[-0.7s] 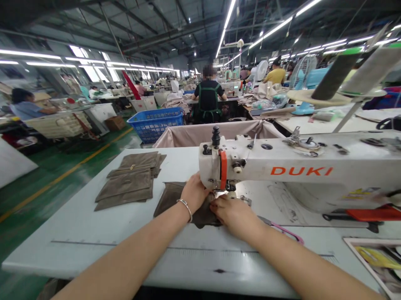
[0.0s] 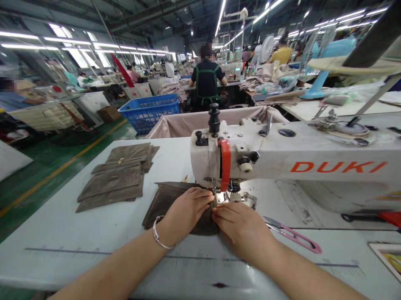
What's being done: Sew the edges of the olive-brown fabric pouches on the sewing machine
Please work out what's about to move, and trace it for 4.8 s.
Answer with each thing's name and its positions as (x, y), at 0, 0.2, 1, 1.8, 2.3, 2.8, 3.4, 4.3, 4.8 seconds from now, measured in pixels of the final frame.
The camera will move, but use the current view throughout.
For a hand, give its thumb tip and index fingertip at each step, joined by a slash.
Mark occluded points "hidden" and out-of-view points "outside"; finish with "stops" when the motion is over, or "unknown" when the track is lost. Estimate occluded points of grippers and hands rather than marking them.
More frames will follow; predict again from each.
olive-brown fabric pouch: (179, 208) (179, 211) (182, 208) (181, 205) (184, 195) (184, 196) (185, 195) (180, 179) (178, 182)
left hand: (210, 204)/(217, 200) (210, 206)/(218, 200) (212, 237)/(217, 214) (213, 227)/(222, 214) (210, 220)/(217, 214) (212, 216)/(218, 211) (213, 220)/(219, 220) (211, 197)/(214, 199) (206, 195)/(214, 197)
right hand: (219, 222)/(211, 220) (221, 224)/(213, 223) (252, 226)/(230, 225) (221, 242)/(215, 239) (229, 231)/(218, 230) (230, 230)/(219, 228) (234, 228)/(218, 222) (229, 217)/(216, 205) (228, 218)/(216, 207)

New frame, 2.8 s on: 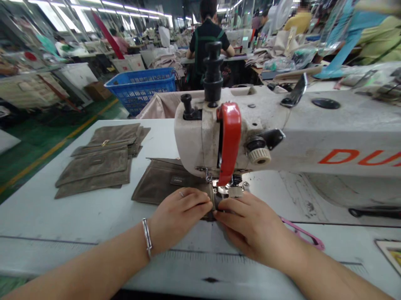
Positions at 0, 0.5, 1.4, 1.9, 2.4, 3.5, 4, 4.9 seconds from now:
olive-brown fabric pouch: (174, 185) (175, 184) (170, 165) (169, 169) (179, 231) (184, 229) (185, 233) (184, 233)
left hand: (205, 208)/(212, 203) (206, 212)/(213, 212) (206, 186)/(209, 188) (201, 184)/(209, 186) (204, 198)/(211, 191) (146, 226)/(171, 241) (201, 295)/(214, 281) outside/(213, 294)
right hand: (225, 223)/(213, 221) (229, 221)/(212, 215) (224, 208)/(211, 194) (224, 209)/(211, 197) (225, 221)/(206, 214) (216, 247)/(211, 254) outside outside/(212, 298)

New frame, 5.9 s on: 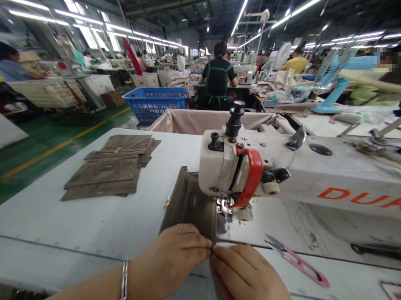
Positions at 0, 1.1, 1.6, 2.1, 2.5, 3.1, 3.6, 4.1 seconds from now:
olive-brown fabric pouch: (193, 208) (190, 172) (185, 175) (175, 208) (176, 233) (177, 201) (179, 182) (175, 194)
right hand: (222, 266)/(210, 261) (225, 227)/(214, 221) (224, 226)/(213, 223) (225, 229)/(214, 225) (228, 236)/(212, 230) (231, 230)/(214, 214) (234, 214)/(235, 220) (226, 224)/(217, 222)

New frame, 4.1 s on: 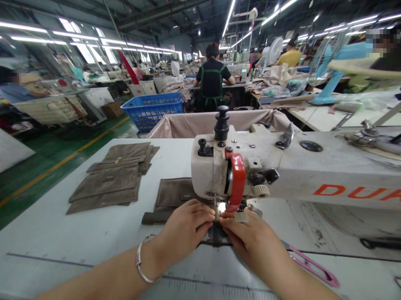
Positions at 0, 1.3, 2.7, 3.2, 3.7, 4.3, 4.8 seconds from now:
olive-brown fabric pouch: (175, 200) (173, 195) outside hidden hidden hidden hidden
olive-brown fabric pouch: (105, 185) (105, 185) (105, 185) (105, 185) (75, 205) (145, 285) outside
left hand: (213, 220)/(218, 220) (208, 209)/(213, 211) outside (127, 192)/(127, 185) (103, 190)/(99, 196) (169, 263)/(172, 263) outside/(171, 296)

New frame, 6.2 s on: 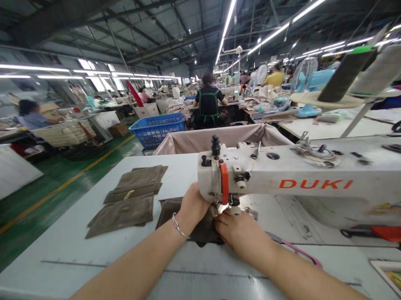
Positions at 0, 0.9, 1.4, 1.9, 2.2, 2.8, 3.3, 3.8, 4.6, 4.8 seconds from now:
olive-brown fabric pouch: (188, 222) (185, 226) (185, 221) (187, 219) (190, 220) (187, 219) (190, 210) stops
left hand: (214, 195)/(211, 190) (213, 223)/(223, 215) (213, 223)/(221, 215) (204, 242)/(220, 232) (205, 219)/(214, 213) (216, 242)/(225, 231) (215, 239)/(224, 235) (215, 233)/(221, 231) (211, 224)/(217, 221) (213, 225)/(218, 223)
right hand: (221, 229)/(219, 232) (224, 239)/(216, 235) (222, 240)/(214, 234) (259, 237)/(239, 232) (230, 227)/(228, 224) (224, 248)/(226, 258) (226, 248)/(221, 252) (231, 244)/(227, 247) (225, 231)/(220, 227) (224, 228)/(220, 227)

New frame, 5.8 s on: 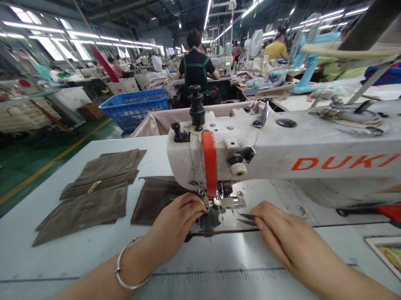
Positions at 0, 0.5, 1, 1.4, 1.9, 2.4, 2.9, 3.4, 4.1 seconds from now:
olive-brown fabric pouch: (165, 203) (165, 203) (164, 203) (164, 202) (163, 203) (165, 202) (166, 203) (166, 199) (165, 192)
pink thread snips: (258, 222) hidden hidden hidden hidden hidden (248, 207) stops
left hand: (198, 212)/(208, 214) (200, 213)/(208, 216) (199, 213)/(208, 217) (200, 213)/(208, 217) (200, 215)/(206, 220) (203, 227)/(203, 230) (200, 224)/(211, 215) (202, 220)/(212, 211) (206, 215)/(209, 219)
right hand: (256, 223)/(248, 223) (221, 215)/(215, 218) (221, 214)/(215, 216) (221, 214)/(217, 218) (219, 216)/(214, 222) (223, 238)/(229, 231) (213, 237)/(203, 239) (217, 240)/(204, 238) (219, 237)/(206, 237)

